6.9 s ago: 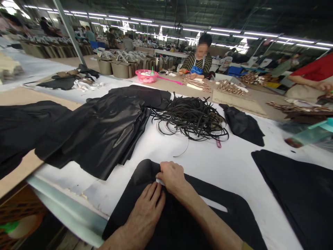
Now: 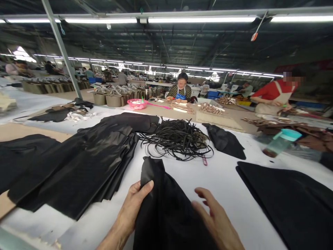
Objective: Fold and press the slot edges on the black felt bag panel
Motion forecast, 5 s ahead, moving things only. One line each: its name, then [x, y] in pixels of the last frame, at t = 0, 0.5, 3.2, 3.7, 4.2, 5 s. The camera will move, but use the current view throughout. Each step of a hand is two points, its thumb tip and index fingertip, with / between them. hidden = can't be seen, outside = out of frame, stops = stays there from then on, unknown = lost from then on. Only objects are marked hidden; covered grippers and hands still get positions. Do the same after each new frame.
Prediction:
black felt bag panel with slot: [166, 212] [172, 208] hidden outside outside outside
left hand: [154, 181]/[156, 184] [172, 193]/[173, 206] unknown
right hand: [193, 202]/[195, 190] [179, 193]/[172, 184] unknown

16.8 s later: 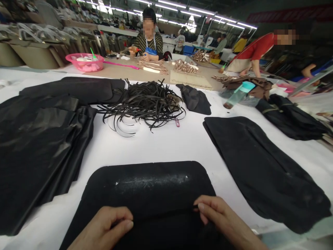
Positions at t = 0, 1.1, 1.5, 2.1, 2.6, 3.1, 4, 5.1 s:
thin black strip: [162, 215] [151, 181] [152, 182] [149, 183] [150, 182] [154, 182] [152, 184] [150, 183]
right hand: [197, 204]/[202, 220] [189, 178]/[193, 186] [188, 180]/[194, 188] [187, 179]/[194, 188] [187, 178]/[194, 186] [190, 178]/[195, 183] [188, 190]/[170, 181] [205, 190]/[189, 180]

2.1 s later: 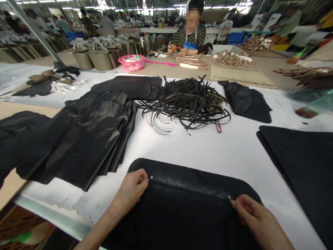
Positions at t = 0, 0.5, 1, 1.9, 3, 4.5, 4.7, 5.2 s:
thin black strip: [228, 247] [228, 247] [228, 247] [228, 247] [228, 247] [191, 185] stops
left hand: [148, 179]/[147, 185] [145, 179]/[145, 181] [172, 202]/[189, 193] [185, 202]/[203, 192] [131, 195]/[145, 183] [152, 175]/[150, 180] [150, 173]/[149, 179] [147, 174]/[148, 178]
right hand: [231, 201]/[241, 216] [232, 200]/[242, 213] [236, 201]/[245, 211] [234, 216]/[209, 195] [262, 227]/[234, 203] [230, 193]/[233, 205] [229, 191]/[232, 203] [227, 190]/[232, 202]

